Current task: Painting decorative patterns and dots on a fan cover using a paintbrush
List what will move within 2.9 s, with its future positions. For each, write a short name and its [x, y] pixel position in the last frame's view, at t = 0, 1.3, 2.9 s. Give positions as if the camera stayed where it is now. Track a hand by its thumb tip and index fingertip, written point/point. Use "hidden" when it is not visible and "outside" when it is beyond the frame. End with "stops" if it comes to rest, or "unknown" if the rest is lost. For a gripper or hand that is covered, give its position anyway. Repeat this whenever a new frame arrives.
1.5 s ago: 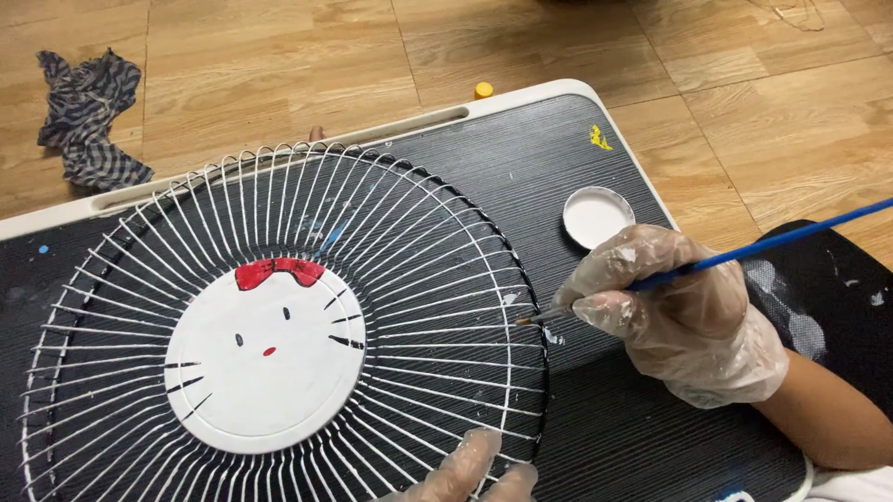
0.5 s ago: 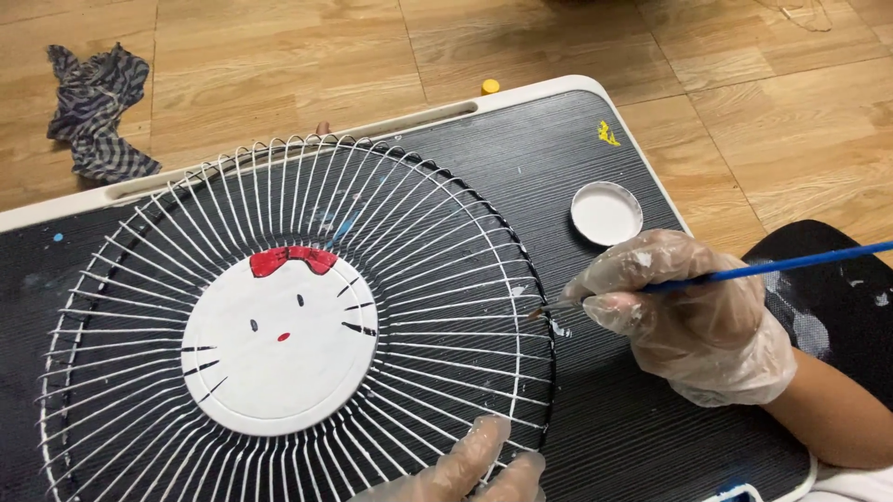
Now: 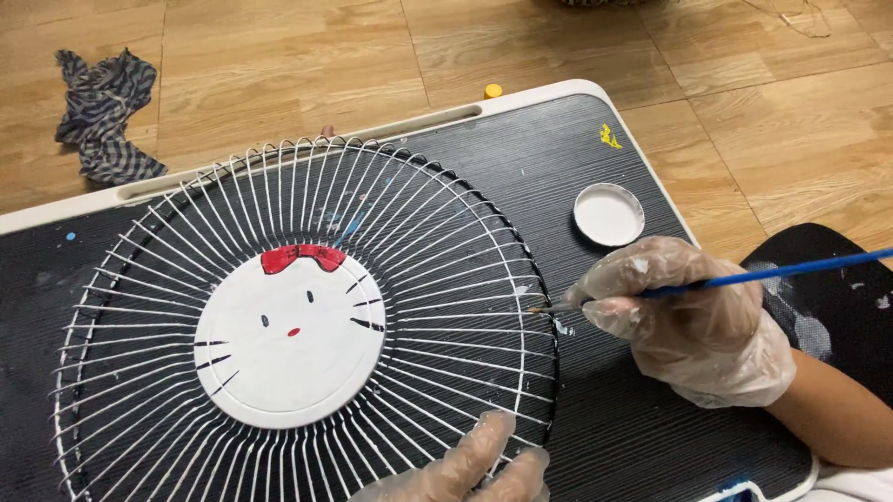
blue-handled paintbrush: [719, 282] [713, 267] [729, 127]
wire fan cover with painted cat face: [292, 337] [296, 337] [310, 339]
left hand: [502, 462]/[555, 456] outside/[506, 415] outside/[532, 407]
right hand: [602, 309]/[620, 259] [586, 309]/[606, 274] [658, 144]/[658, 166]

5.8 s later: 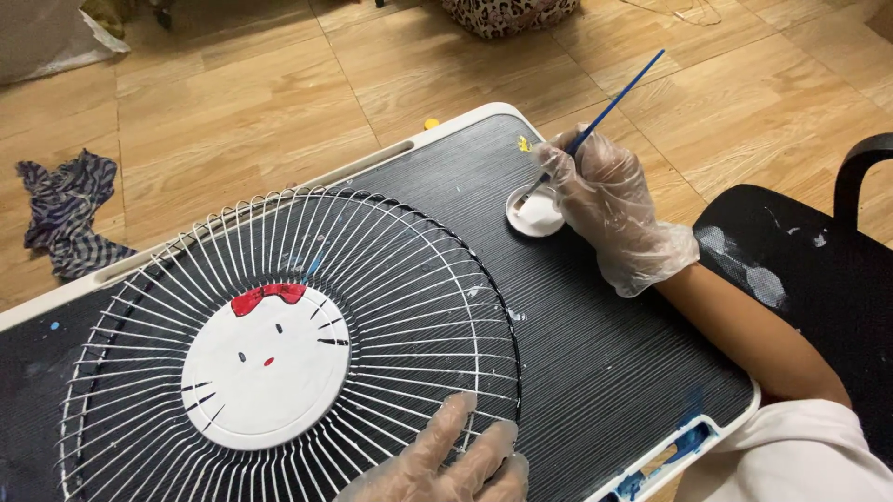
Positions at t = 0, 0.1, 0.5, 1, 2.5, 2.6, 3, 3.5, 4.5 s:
blue-handled paintbrush: [589, 130] [590, 128] [593, 125] [593, 128] [563, 336] [556, 334] [530, 326] [539, 327] [543, 332]
left hand: [476, 470]/[495, 447] [428, 491]/[478, 417] outside/[464, 401] outside/[471, 399] [462, 461]/[473, 439] [439, 407]/[468, 416] [438, 413]/[454, 415] [442, 402]/[465, 416] [440, 399]/[468, 425]
right hand: [538, 155]/[542, 165] [541, 152]/[541, 163] [549, 140]/[538, 163] [543, 151]/[536, 149] [512, 360]/[505, 338] [509, 352]/[500, 337] [498, 347]/[478, 321] [496, 348]/[477, 332] [492, 348]/[482, 337]

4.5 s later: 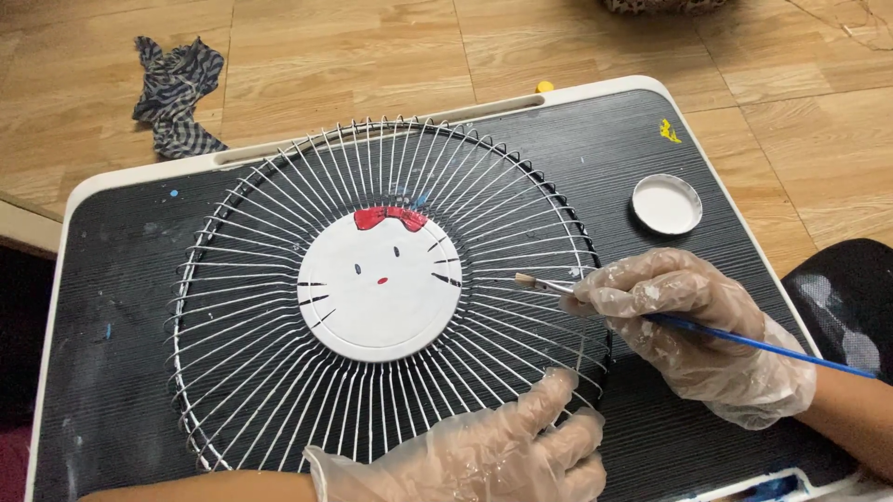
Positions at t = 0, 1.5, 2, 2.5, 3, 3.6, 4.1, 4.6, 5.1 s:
blue-handled paintbrush: [698, 328] [729, 374] [712, 358] [708, 362] [730, 356] [729, 355] [757, 311] [763, 334] [757, 330]
left hand: [545, 367]/[575, 401] [545, 403]/[566, 402] [538, 386]/[568, 389] [539, 371]/[575, 394] [547, 364]/[583, 405] [539, 384]/[564, 394] [537, 368]/[590, 401] [535, 376]/[583, 396] [397, 466]/[572, 391]
right hand: [620, 330]/[625, 315] [660, 362]/[638, 319] [651, 357]/[628, 308] [626, 346]/[628, 330] [668, 343]/[651, 331] [675, 330]/[645, 301] [696, 296]/[704, 273] [702, 322]/[702, 323] [713, 328]/[685, 320]

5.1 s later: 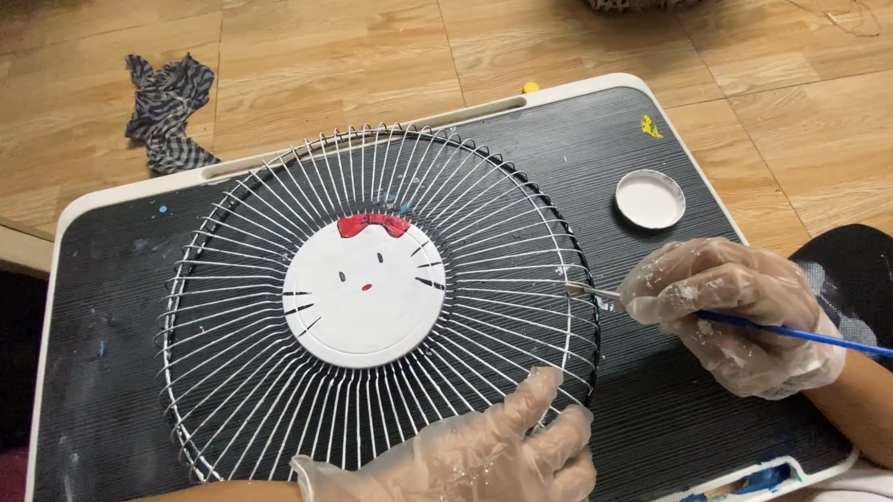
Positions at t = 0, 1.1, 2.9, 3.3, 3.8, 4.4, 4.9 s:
blue-handled paintbrush: [734, 321] [732, 313] [757, 321] [769, 324] [774, 328] [792, 337] [789, 336]
wire fan cover with painted cat face: [366, 293] [365, 292] [346, 294] [333, 288] [313, 283] [311, 286] [304, 286]
left hand: [378, 469]/[553, 388] [400, 466]/[546, 382] [485, 438]/[530, 421] [471, 453]/[496, 430] [411, 470]/[480, 480] [435, 472]/[486, 479] [427, 449]/[468, 437]
right hand: [692, 320]/[665, 313] [686, 312]/[662, 306] [713, 303]/[689, 290] [749, 271]/[694, 300] [743, 285]/[685, 311] [729, 331]/[697, 319] [715, 321]/[692, 319]

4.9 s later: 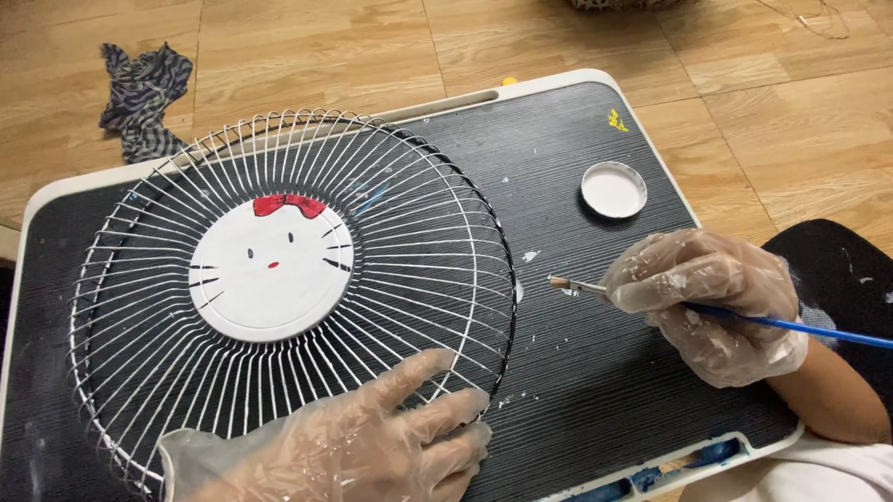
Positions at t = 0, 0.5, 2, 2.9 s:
blue-handled paintbrush: [726, 312] [722, 309] [747, 334] [743, 352]
wire fan cover with painted cat face: [272, 269] [247, 277] [228, 299] [305, 270]
left hand: [393, 429]/[433, 418] [328, 430]/[410, 377] [396, 463]/[464, 436] [461, 416]/[509, 401]
right hand: [661, 301]/[640, 299] [668, 298]/[638, 299] [656, 319]/[625, 299] [647, 331]/[630, 321]

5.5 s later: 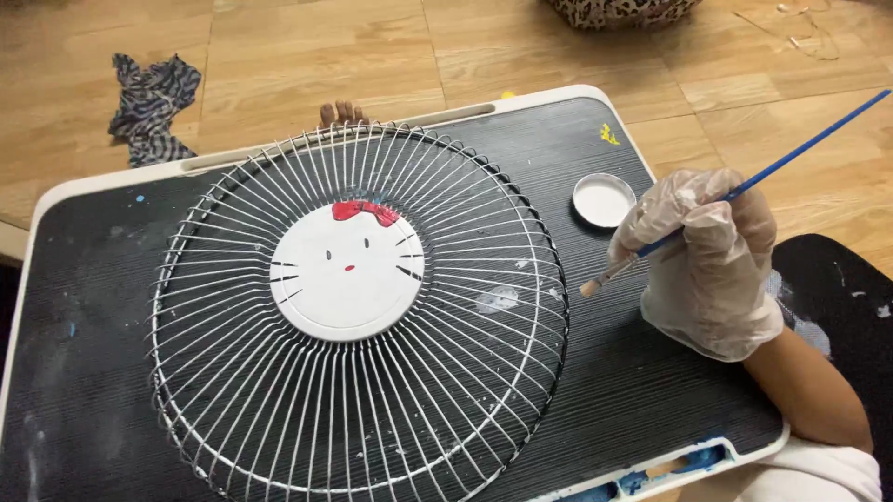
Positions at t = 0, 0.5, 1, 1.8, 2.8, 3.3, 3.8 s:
blue-handled paintbrush: [735, 192] [707, 262] [612, 435] [579, 384] [635, 439] [643, 415] [614, 355]
wire fan cover with painted cat face: [349, 275] [349, 275] [338, 279] [330, 245] [316, 259] [342, 243] [349, 239]
right hand: [708, 223]/[693, 212] [725, 241]/[715, 229] [575, 430]/[530, 407] [601, 355]/[539, 371] [576, 476]/[574, 453] [566, 395]/[568, 433] [549, 400]/[527, 403]

